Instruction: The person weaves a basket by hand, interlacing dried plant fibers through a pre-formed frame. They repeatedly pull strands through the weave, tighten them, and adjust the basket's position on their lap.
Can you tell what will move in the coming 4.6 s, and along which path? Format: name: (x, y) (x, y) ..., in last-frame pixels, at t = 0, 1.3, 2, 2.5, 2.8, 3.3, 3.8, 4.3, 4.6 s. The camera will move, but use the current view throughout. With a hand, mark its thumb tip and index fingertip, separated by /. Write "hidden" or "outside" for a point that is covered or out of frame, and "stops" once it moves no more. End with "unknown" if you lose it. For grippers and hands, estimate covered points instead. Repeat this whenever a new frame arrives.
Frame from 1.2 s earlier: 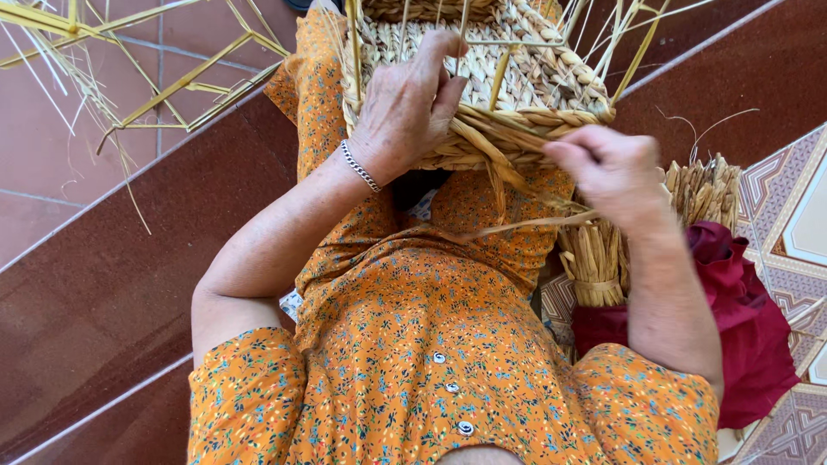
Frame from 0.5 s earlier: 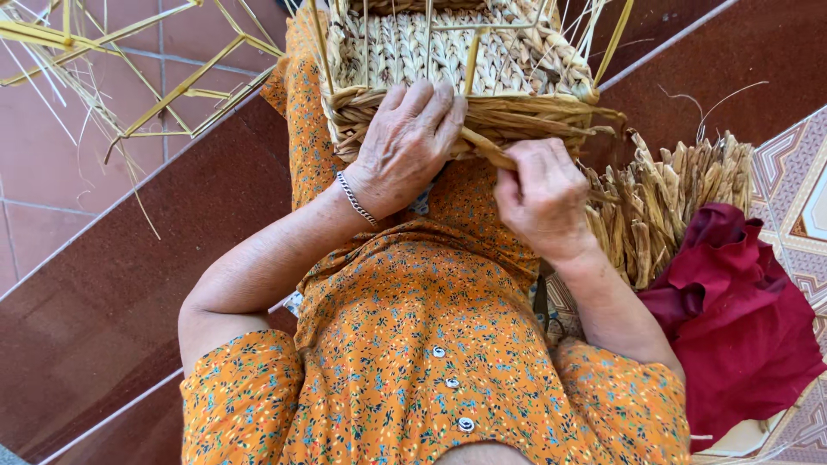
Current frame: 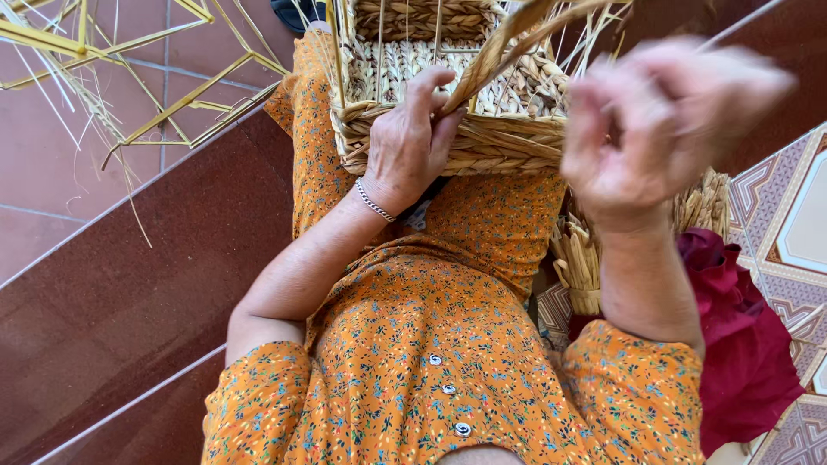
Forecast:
woven basket on wire frame: (452, 80) (458, 78) (446, 66) (441, 56) (455, 65) (453, 70) (442, 56) stops
dried plant fiber strands: (504, 45) (549, 64) (543, 55) (541, 50) (542, 100) (652, 144) (562, 99) (559, 105) (559, 115)
left hand: (456, 110)/(444, 81) (370, 97)/(359, 75) (344, 30)/(344, 46) (333, 12)/(329, 32) (326, 27)/(322, 53) (320, 34)/(315, 39) (411, 106)/(411, 91) (446, 110)/(462, 67) (444, 115)/(456, 84)
right hand: (575, 85)/(591, 71) (503, 89)/(485, 71) (532, 92)/(524, 71) (572, 73)/(562, 85) (592, 132)/(571, 120) outside (571, 133)/(584, 129) (488, 78)/(498, 86) (492, 102)/(498, 102)

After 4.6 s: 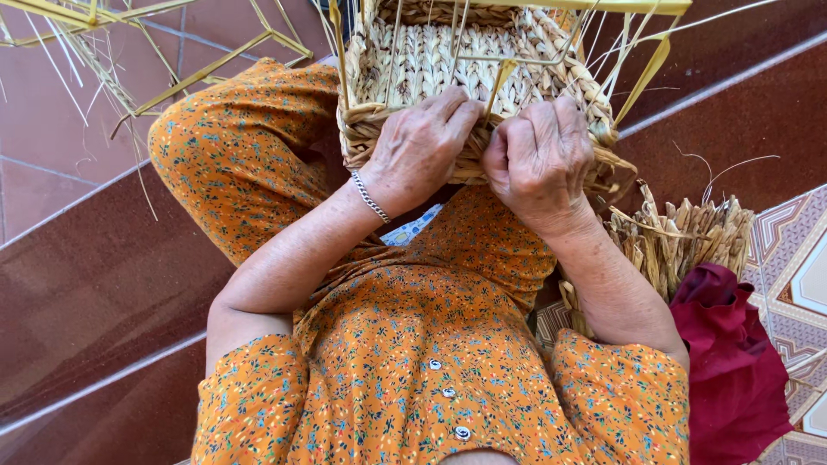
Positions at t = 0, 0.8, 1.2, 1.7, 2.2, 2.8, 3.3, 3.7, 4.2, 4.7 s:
woven basket on wire frame: (468, 75) (459, 80) (457, 76) (448, 75) (454, 88) (447, 89) (447, 88) (453, 90) (449, 92) (470, 112)
dried plant fiber strands: (569, 149) (534, 159) (573, 130) (530, 124) (541, 160) (538, 179) (581, 145) (551, 135) (530, 149) (619, 137)
left hand: (460, 134)/(474, 107) (492, 107)/(492, 104) (487, 161)/(497, 122) (477, 143)/(487, 124) (487, 118)/(487, 62) (504, 113)/(495, 114) (505, 175)/(519, 119) (500, 145)/(514, 115) (498, 129)/(494, 119) (533, 104)/(525, 109)
right hand: (506, 127)/(512, 130) (528, 170)/(536, 148) (541, 117)/(548, 106) (511, 124)/(539, 114) (580, 179)/(586, 180) (530, 178)/(538, 168) (554, 135)/(562, 121) (563, 138)/(569, 122) (536, 148)/(563, 144) (508, 255)/(517, 248)

